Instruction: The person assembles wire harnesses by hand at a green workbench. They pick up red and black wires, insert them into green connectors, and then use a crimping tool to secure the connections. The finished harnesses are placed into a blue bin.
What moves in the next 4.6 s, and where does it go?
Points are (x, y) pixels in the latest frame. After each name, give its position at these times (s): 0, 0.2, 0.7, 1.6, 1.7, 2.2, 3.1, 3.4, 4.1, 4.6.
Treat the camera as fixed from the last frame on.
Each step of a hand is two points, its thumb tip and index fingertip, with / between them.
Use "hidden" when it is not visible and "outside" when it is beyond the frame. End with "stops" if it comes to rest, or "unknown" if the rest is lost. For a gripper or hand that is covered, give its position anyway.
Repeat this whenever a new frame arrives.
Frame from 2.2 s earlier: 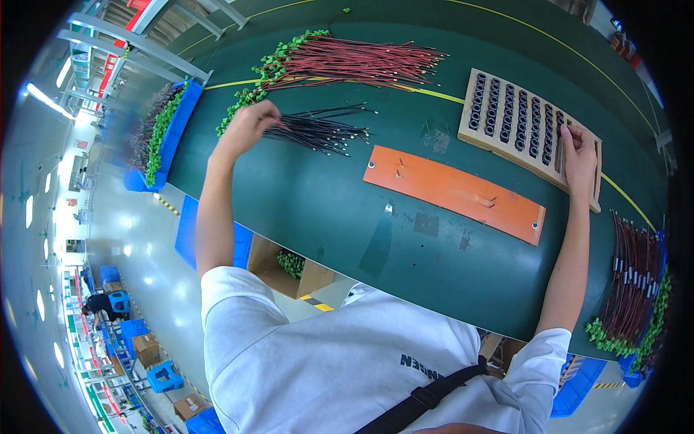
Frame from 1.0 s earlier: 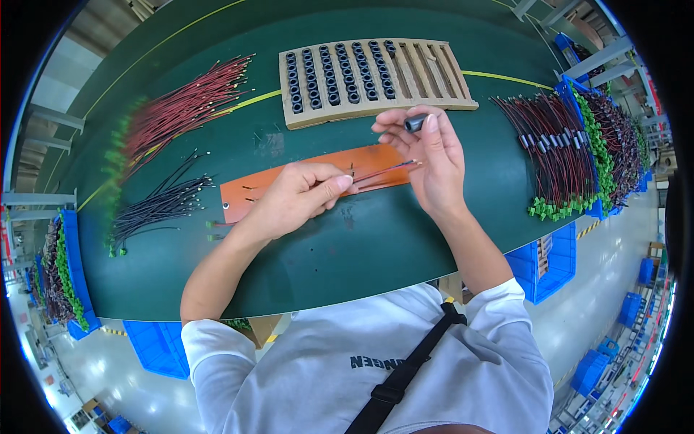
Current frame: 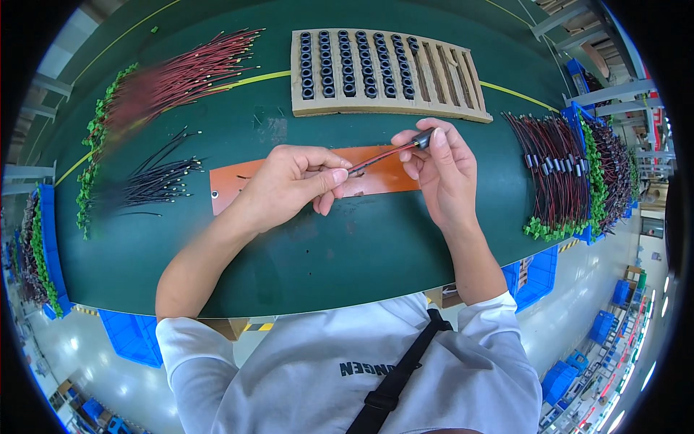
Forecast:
red and black wire pair with green connectors: (336, 175) (342, 178) (364, 163) (337, 160) (333, 162) (332, 164) (334, 162) (329, 154) (266, 151) (279, 148)
black cylindrical ferrite core: (424, 138) (393, 158) (418, 139) (310, 168) (308, 171) (303, 172) (304, 174) (306, 166) hidden hidden
left hand: (344, 174)/(350, 176) (352, 176)/(358, 171) (343, 184)/(342, 196) (231, 192)/(237, 173) (228, 188)/(233, 171) (233, 182)/(239, 168) (239, 193)/(235, 180) (242, 190)/(236, 171) (215, 145)/(225, 116) (187, 160)/(188, 152)
right hand: (438, 134)/(417, 125) (406, 153)/(389, 140) (425, 137)/(405, 135) (318, 164)/(302, 157) (316, 167)/(300, 160) (310, 167)/(295, 161) (308, 166)/(297, 166) (292, 171)/(290, 171) (281, 181)/(292, 184) (296, 163)/(301, 167)

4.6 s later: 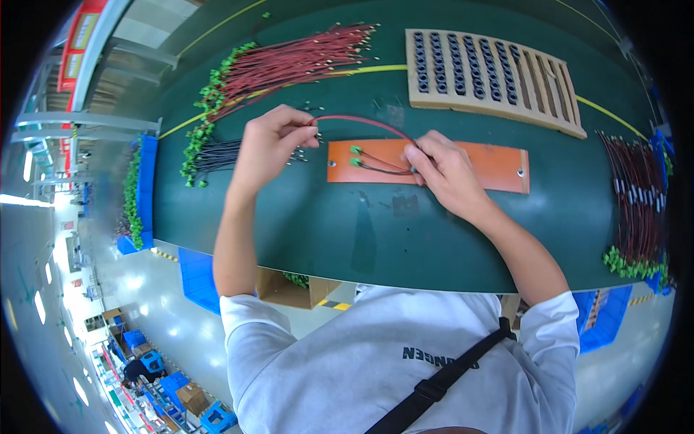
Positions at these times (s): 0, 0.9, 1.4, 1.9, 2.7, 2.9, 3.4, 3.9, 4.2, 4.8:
red and black wire pair with green connectors: (396, 131) (392, 116) (399, 126) (391, 128) (429, 168) (431, 170) (431, 171) (430, 166) stops
black cylindrical ferrite core: hidden (412, 159) (406, 169) (400, 160) hidden hidden hidden (422, 167) (426, 165) (415, 164)
left hand: (310, 129)/(311, 121) (381, 162)/(376, 161) (399, 174)/(400, 171) (395, 174)/(390, 166) (447, 157)/(449, 160) (445, 161)/(446, 165) (446, 164)/(447, 163) (427, 127)/(436, 127) (419, 169)/(419, 161) (427, 168)/(425, 154)
right hand: (410, 147)/(413, 153) (410, 134)/(407, 155) (405, 144)/(402, 150) (413, 148)/(409, 146) (494, 155)/(482, 150) (479, 158)/(475, 155) (479, 155)/(476, 161) (483, 160)/(488, 163) (484, 161)/(492, 169) (486, 165)/(495, 173)

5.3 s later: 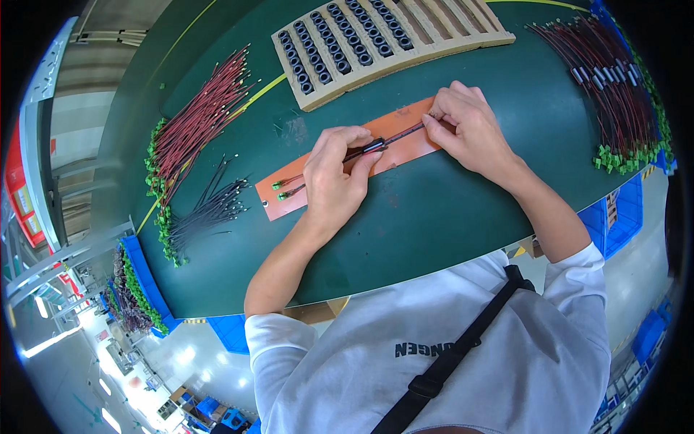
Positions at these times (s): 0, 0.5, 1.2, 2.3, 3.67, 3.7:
red and black wire pair with green connectors: (369, 149) (382, 142) (415, 126) (378, 149) (367, 150) (368, 148)
left hand: (373, 151)/(362, 128) (397, 122)/(397, 110) (424, 129)/(422, 131) (415, 120)/(410, 123) (374, 163)/(373, 139) (375, 161)/(372, 138)
right hand: (430, 119)/(444, 124) (437, 113)/(451, 121) (427, 114)/(448, 121) (427, 105)/(447, 112) (410, 93)/(403, 104) (410, 92)/(405, 103)

